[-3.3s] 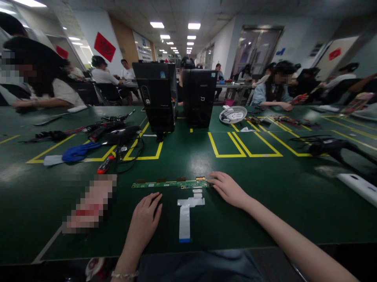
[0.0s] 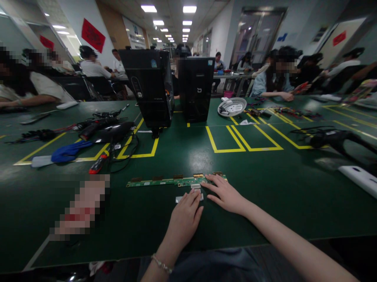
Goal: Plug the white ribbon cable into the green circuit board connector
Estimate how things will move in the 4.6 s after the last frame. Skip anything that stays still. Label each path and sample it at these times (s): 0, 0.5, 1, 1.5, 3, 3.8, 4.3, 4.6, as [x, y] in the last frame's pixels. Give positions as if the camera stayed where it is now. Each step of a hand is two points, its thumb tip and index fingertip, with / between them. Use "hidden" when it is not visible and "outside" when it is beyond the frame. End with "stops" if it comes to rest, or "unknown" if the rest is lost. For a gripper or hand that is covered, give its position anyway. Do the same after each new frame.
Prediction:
left hand: [201, 207]/[204, 195] [199, 207]/[203, 195] [197, 208]/[203, 195] [198, 207]/[203, 195] [190, 196]/[196, 185] [147, 206]/[150, 196] stops

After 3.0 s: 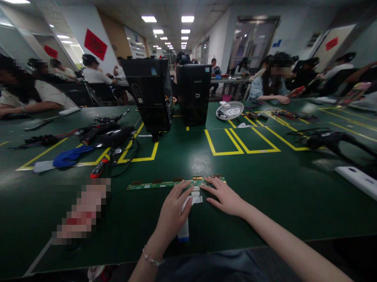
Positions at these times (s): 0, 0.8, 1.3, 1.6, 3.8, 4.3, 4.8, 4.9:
white ribbon cable: [184, 211] [184, 211] [184, 211] [184, 212] [285, 165] [286, 167] [292, 176] [292, 176]
long green circuit board: [177, 183] [176, 184] [176, 184] [177, 184] [304, 168] stops
left hand: [189, 198]/[195, 187] [147, 209]/[150, 200] stops
right hand: [208, 200]/[200, 187] [210, 194]/[202, 186] [201, 209]/[192, 194] [202, 208]/[192, 194] [298, 175]/[303, 172] [298, 175]/[303, 174] [300, 176]/[308, 173] [300, 176]/[304, 172]

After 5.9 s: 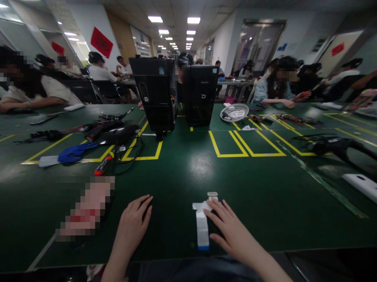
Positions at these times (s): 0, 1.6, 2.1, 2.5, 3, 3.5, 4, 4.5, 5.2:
white ribbon cable: [203, 219] [183, 218] stops
long green circuit board: [311, 173] [311, 173] [304, 173] [302, 173] [293, 172] [242, 170] [202, 176] [185, 181] [183, 182]
right hand: [210, 234]/[202, 211] [305, 174]/[314, 172] [298, 176]/[304, 175] [296, 176]/[299, 175] [292, 178]/[297, 173] [251, 183]/[247, 172] [215, 189]/[209, 179] [199, 198]/[193, 183] [216, 191]/[208, 182]

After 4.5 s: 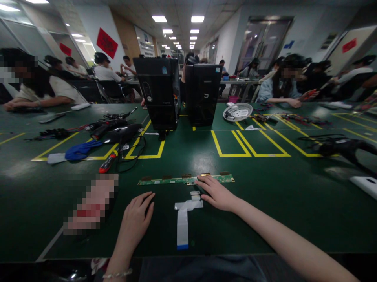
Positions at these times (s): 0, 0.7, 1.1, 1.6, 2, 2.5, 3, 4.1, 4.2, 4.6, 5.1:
white ribbon cable: [184, 217] [184, 217] [186, 214] [190, 211] stops
left hand: [153, 203]/[154, 194] [159, 204]/[161, 195] [196, 211]/[201, 199] [208, 215]/[211, 200] [210, 216]/[210, 200] [214, 217]/[210, 198] [214, 216]/[208, 197] [209, 216]/[207, 196] [207, 215]/[207, 196] [205, 212]/[209, 196] [205, 211]/[209, 196]
right hand: [200, 197]/[195, 182] [217, 191]/[210, 182] [215, 194]/[208, 183] [214, 197]/[207, 186] [214, 199]/[207, 187] [214, 199]/[207, 187] [214, 200]/[207, 187] [213, 203]/[206, 186] stops

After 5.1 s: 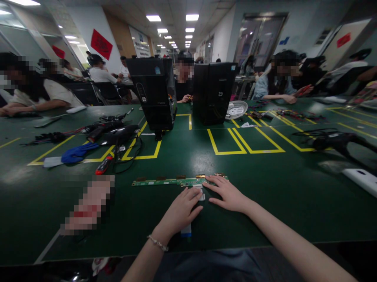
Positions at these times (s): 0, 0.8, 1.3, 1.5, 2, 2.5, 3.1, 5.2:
white ribbon cable: [187, 208] [187, 209] [187, 209] [187, 209] [187, 209] [187, 209] [194, 207] [291, 163]
long green circuit board: [180, 181] [179, 182] [179, 182] [179, 182] [179, 182] [180, 182] [191, 180] [309, 166]
left hand: [201, 208]/[205, 194] [156, 204]/[159, 196] [158, 203]/[161, 194] stops
right hand: [210, 201]/[202, 184] [213, 190]/[205, 184] [208, 184]/[202, 185] [211, 186]/[205, 186] [208, 203]/[198, 192] [207, 207]/[197, 192] [215, 215]/[205, 191] [308, 176]/[313, 174]

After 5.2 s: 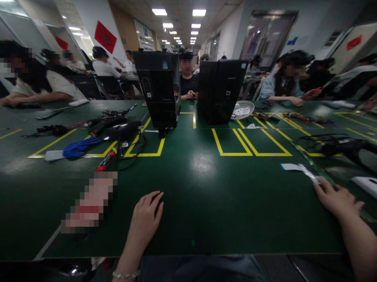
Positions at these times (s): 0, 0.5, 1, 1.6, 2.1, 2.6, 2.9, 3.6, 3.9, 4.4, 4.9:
white ribbon cable: [298, 168] [298, 169] [304, 178] [287, 183] [212, 203] [182, 216] [180, 216] stops
long green circuit board: [319, 171] [319, 171] [319, 171] [319, 171] [319, 171] [319, 171] [319, 171] [319, 171] [319, 171] [319, 174] [290, 183]
right hand: [316, 182]/[320, 180] [316, 180]/[321, 182] [315, 182]/[325, 181] [298, 186]/[295, 182] [227, 214]/[219, 198] [197, 226]/[189, 207] [199, 226]/[186, 208] [292, 168]/[297, 165] [296, 170]/[308, 169] [301, 173]/[314, 176] [287, 198]/[289, 188]

